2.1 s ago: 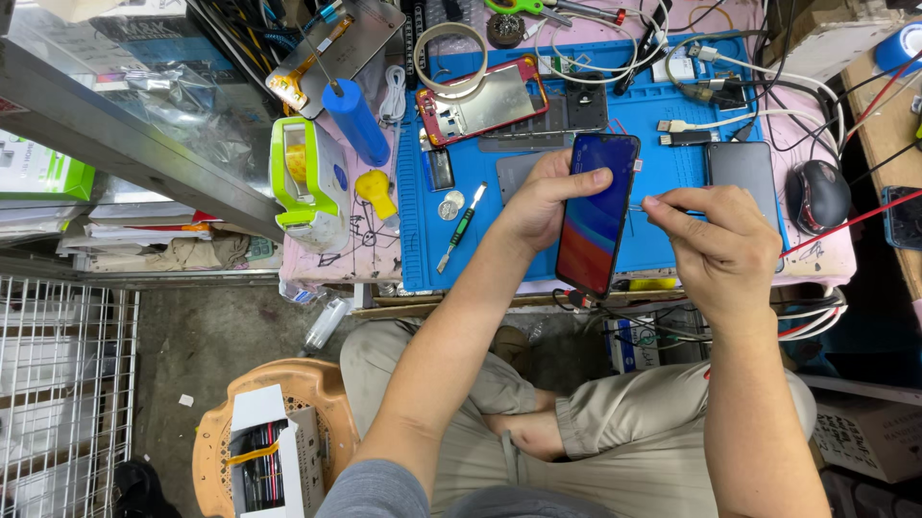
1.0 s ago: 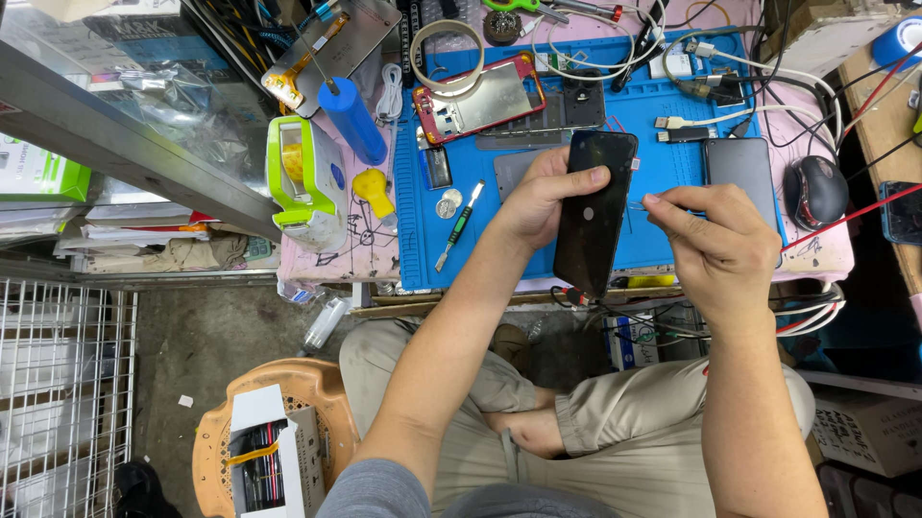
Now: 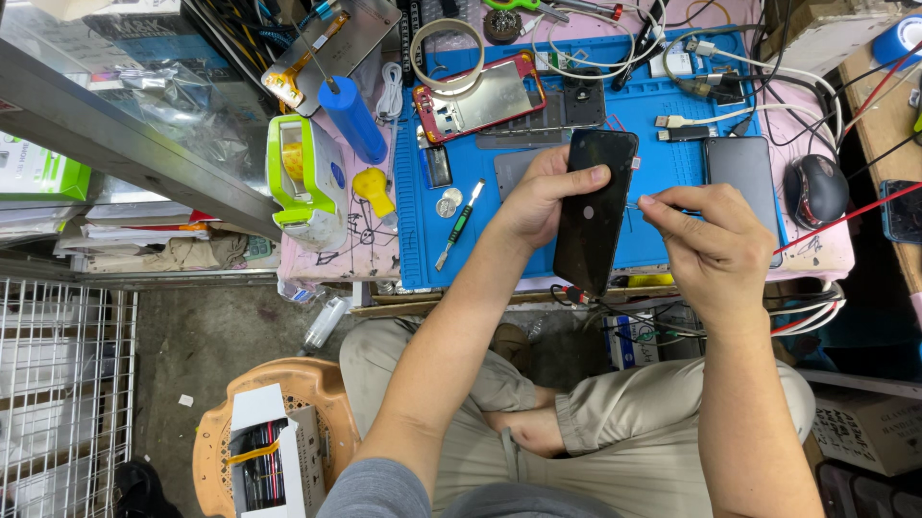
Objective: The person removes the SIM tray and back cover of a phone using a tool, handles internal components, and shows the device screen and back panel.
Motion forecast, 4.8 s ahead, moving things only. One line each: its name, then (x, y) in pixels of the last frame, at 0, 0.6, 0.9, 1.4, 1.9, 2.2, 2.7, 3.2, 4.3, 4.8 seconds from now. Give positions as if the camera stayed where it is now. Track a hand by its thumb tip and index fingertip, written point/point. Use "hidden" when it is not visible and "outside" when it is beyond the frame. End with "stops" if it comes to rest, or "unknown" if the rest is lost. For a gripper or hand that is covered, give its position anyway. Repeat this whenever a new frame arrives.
black phone with exposed battery: (595, 211) (595, 211) (595, 210) (595, 207) (609, 199) (625, 198) (581, 206) (590, 194) (563, 206) (566, 212)
black charging cable: (579, 296) (580, 296) (582, 295) (590, 291) (600, 288) (590, 288) (575, 289) (561, 292) (538, 296) (544, 304)
left hand: (603, 174)/(624, 158) (604, 171)/(622, 161) (603, 173)/(621, 156) (602, 169)/(617, 152) (585, 144)/(616, 143) (601, 227)/(576, 170) (551, 243)/(544, 204) (598, 236)/(581, 188) (526, 220)/(584, 217) (523, 215)/(586, 222)
right hand: (653, 215)/(644, 203) (661, 211)/(658, 191) (657, 228)/(641, 203) (651, 218)/(647, 196) (612, 230)/(624, 218) (624, 227)/(639, 212) (603, 232)/(591, 213) (618, 230)/(604, 202) (602, 170)/(607, 143) (593, 174)/(602, 149)

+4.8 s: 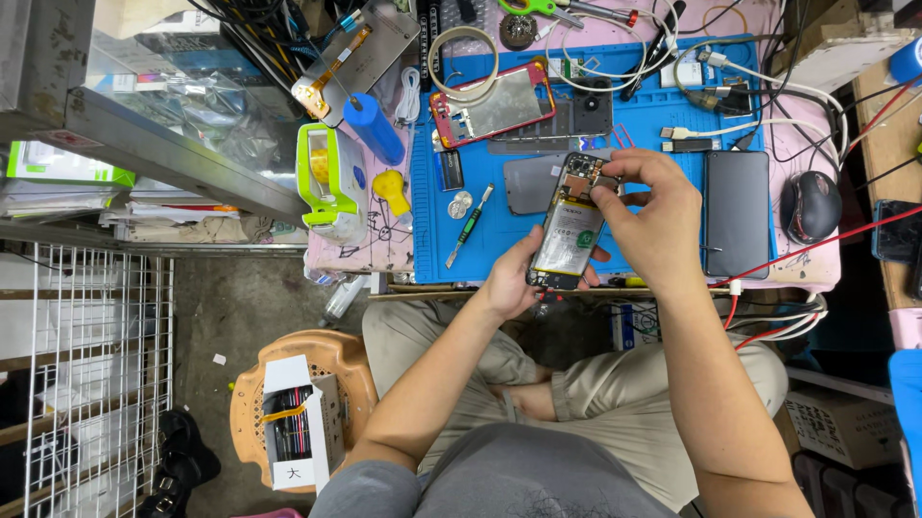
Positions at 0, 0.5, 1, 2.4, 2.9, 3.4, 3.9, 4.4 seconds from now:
black phone with exposed battery: (573, 222) (573, 224) (576, 224) (569, 210) (570, 223) (573, 203) stops
thin black tweezers: (712, 249) (712, 249) (712, 249) (667, 158) hidden hidden hidden hidden
black charging cable: (549, 301) (552, 302) (551, 300) (567, 277) stops
left hand: (533, 221)/(592, 229) (537, 225)/(593, 236) (540, 223)/(593, 236) (570, 235)/(537, 195) (560, 194)/(555, 160) (551, 184)/(540, 144) (576, 216)/(548, 144) (575, 223)/(549, 145)
right hand: (600, 190)/(609, 169) (599, 192)/(611, 175) (600, 188)/(613, 173) (674, 158)/(676, 152) (610, 168)/(598, 156) (628, 143)/(617, 136) (615, 153)/(605, 142) (613, 145)/(601, 141)

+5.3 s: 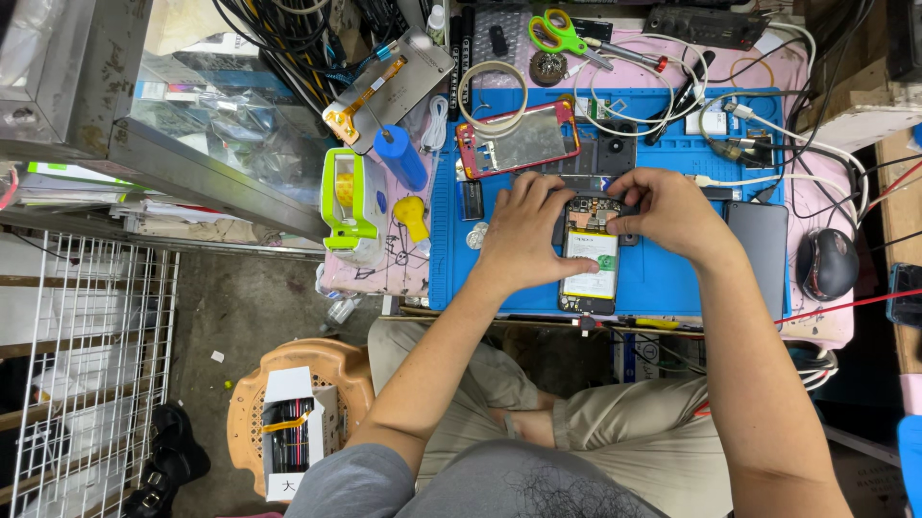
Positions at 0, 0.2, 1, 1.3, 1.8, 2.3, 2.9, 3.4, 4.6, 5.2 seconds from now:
black phone with exposed battery: (591, 255) (590, 255) (590, 257) (590, 258) (590, 259) (585, 259) (585, 259) (585, 259) (582, 253) (543, 237)
gray back cover with ring holder: (628, 235) (628, 235) (628, 235) (628, 235) (628, 235) (628, 235) (628, 235) (628, 235) (617, 218) (691, 221)
left hand: (590, 273)/(569, 195) (591, 274)/(569, 195) (590, 274)/(570, 196) (589, 273)/(571, 198) (588, 274)/(570, 199) (534, 190)/(533, 173) (508, 265)/(499, 238) (522, 244)/(504, 221) (597, 294)/(569, 218) (570, 279)/(534, 211)
right hand: (612, 234)/(613, 197) (612, 234)/(611, 201) (608, 233)/(608, 210) (607, 234)/(611, 211) (623, 227)/(628, 202) (682, 247)/(690, 223) (681, 243)/(691, 236) (668, 242)/(671, 234) (644, 265)/(648, 207) (686, 278)/(735, 249)

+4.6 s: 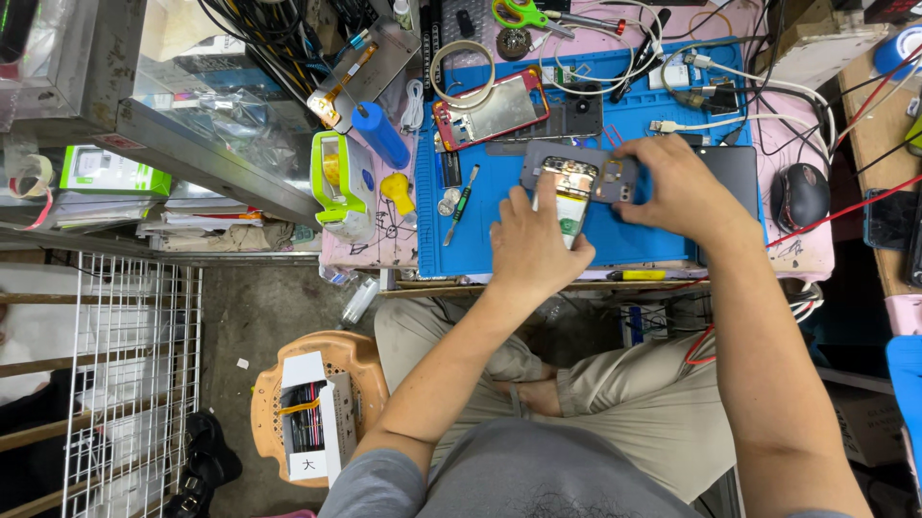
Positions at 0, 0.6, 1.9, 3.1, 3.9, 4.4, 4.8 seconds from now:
black phone with exposed battery: (563, 210) (527, 202) stops
gray back cover with ring holder: (591, 170) (665, 164) (640, 153) stops
left hand: (578, 243)/(543, 172) (551, 232)/(510, 169) outside (538, 337)/(525, 338) (535, 345)/(531, 336) stops
right hand: (622, 212)/(618, 155) (664, 221)/(707, 185) (639, 420)/(620, 399) (539, 363)/(534, 358) (728, 228)/(653, 188) outside outside

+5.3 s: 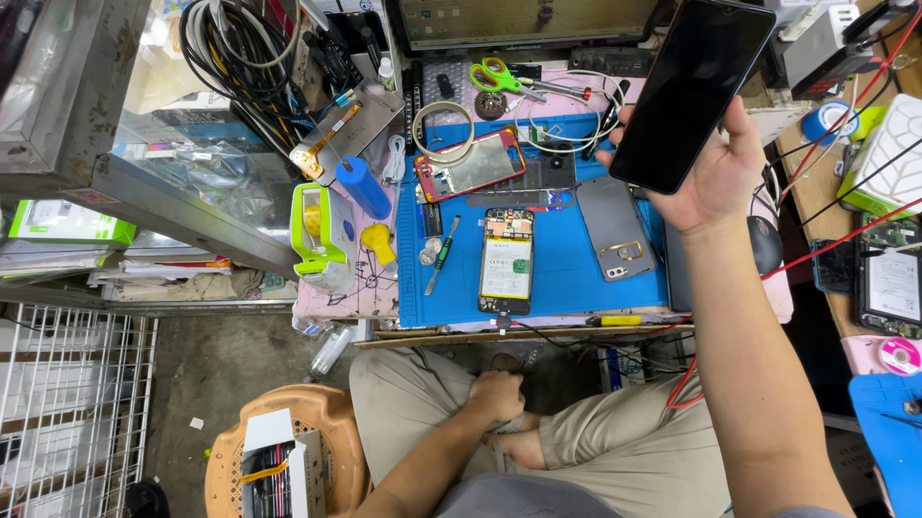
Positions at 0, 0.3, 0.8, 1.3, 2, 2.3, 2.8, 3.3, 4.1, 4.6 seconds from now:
blue-orange Tecno phone: (691, 94) (683, 110) (662, 109) (656, 111) (632, 168) (596, 228) (578, 245) (589, 239) (577, 246) (577, 245)
right hand: (741, 98)/(658, 96) (733, 111)/(652, 117) (657, 133)/(686, 83) (656, 133)/(688, 81) (674, 152)/(623, 131) (633, 220)/(584, 199) (618, 234)/(564, 221) (597, 234)/(571, 233) (612, 237)/(556, 231) (614, 237)/(560, 229)

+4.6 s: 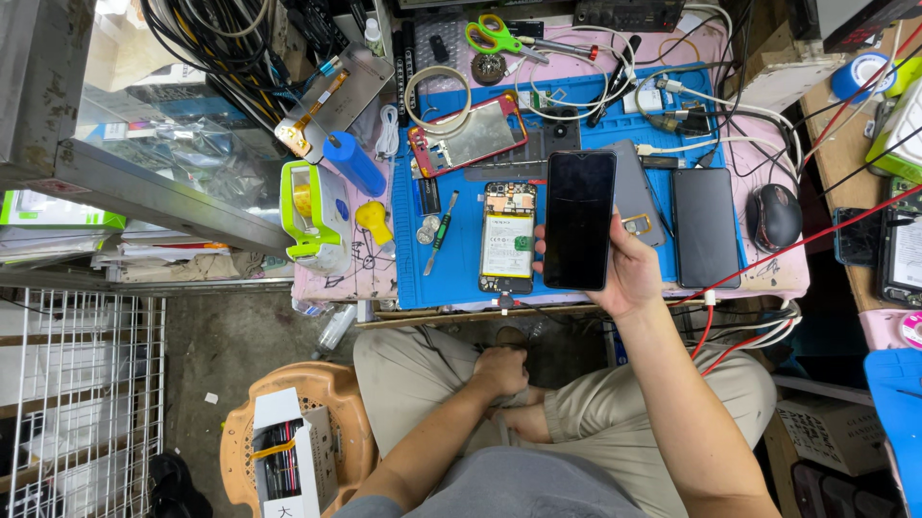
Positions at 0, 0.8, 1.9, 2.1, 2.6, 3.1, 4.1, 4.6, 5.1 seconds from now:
blue-orange Tecno phone: (579, 220) (581, 219) (583, 217) (583, 217) (582, 217) (594, 216) (612, 208) (593, 211) (591, 210)
left hand: (522, 373)/(518, 367) (521, 373)/(518, 368) (519, 367)/(524, 357) (523, 353)/(529, 345) (488, 286)/(513, 297) (501, 320)/(509, 289) (503, 312)/(513, 293) stops
right hand: (619, 211)/(560, 203) (621, 211)/(564, 200) (623, 208)/(568, 196) (622, 208)/(568, 195) (623, 209)/(575, 191) (640, 208)/(570, 194) (666, 209)/(583, 190) (637, 205)/(575, 192) (635, 205)/(572, 191)

